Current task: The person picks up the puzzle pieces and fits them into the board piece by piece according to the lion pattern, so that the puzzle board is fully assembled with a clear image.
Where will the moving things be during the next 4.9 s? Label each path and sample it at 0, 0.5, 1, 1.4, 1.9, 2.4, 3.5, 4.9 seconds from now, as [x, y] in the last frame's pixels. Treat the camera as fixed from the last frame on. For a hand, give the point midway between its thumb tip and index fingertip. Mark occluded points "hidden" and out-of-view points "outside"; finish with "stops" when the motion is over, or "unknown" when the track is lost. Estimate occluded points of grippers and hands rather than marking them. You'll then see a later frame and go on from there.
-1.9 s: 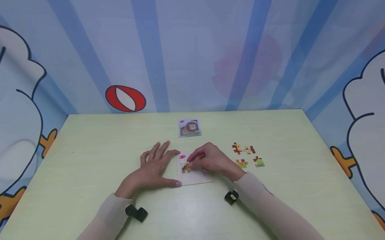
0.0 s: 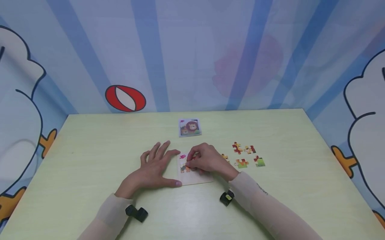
red and yellow lion mane puzzle piece: [238, 147] [238, 147] [238, 147] [238, 147] hidden hidden [237, 147] [226, 151]
right hand: [187, 160] [187, 160] [187, 153] [195, 150] [208, 145] [226, 141] [232, 145] [222, 145]

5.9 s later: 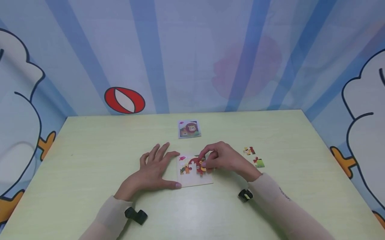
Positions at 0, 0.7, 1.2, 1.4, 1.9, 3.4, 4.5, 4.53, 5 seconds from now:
red and yellow lion mane puzzle piece: [203, 164] [194, 167] stops
right hand: [199, 159] [192, 161] [191, 161] [191, 161] [191, 161] [209, 152] [239, 145] [240, 145] [246, 147]

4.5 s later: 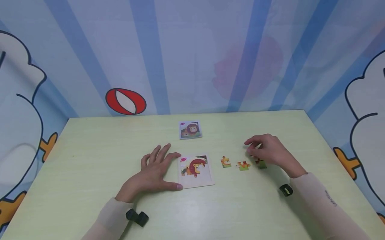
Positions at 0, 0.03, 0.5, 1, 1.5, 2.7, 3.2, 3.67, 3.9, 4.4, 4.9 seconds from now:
lion face puzzle piece: hidden hidden [252, 152] [251, 151] [248, 148] [230, 149] [221, 154] [212, 160] [208, 163] [204, 167] [202, 167]
right hand: [241, 146] [242, 146] [248, 148] [248, 149] [247, 146] [228, 146] [220, 150] [212, 155] [209, 158] [205, 161] [203, 162]

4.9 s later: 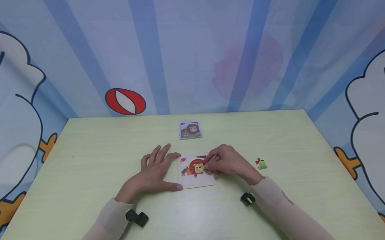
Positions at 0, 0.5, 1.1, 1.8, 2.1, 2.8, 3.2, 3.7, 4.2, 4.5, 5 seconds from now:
orange lion cub corner puzzle piece: [226, 162] [226, 162] [226, 162] [226, 162] [226, 162] [226, 162] [226, 162] [226, 161] [226, 160] [226, 159] [217, 160]
right hand: [203, 162] [203, 163] [199, 162] [200, 164] [201, 163] [209, 152] [219, 152] [222, 156] [222, 156] [222, 154] [214, 152]

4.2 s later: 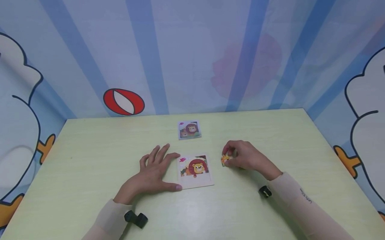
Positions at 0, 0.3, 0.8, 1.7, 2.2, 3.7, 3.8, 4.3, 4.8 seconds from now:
orange lion cub corner puzzle piece: [226, 160] [225, 159] [216, 160] [199, 171] [192, 175] [186, 179] stops
right hand: [221, 156] [221, 154] [213, 152] [198, 163] [191, 167] [185, 172] stops

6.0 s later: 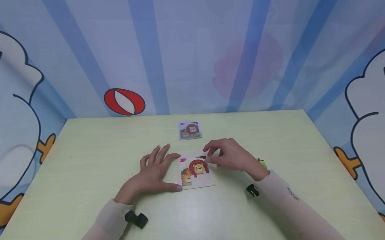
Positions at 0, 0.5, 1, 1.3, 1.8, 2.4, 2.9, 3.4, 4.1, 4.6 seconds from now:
green, yellow and red edge puzzle piece: [243, 166] [243, 166] [243, 166] [243, 166] [243, 166] [242, 165] [233, 162] [225, 160] [210, 170] [201, 175]
right hand: [205, 153] [224, 151] [234, 155] [238, 157] [239, 161] [240, 161] [231, 158] [223, 156] [210, 165] [201, 169]

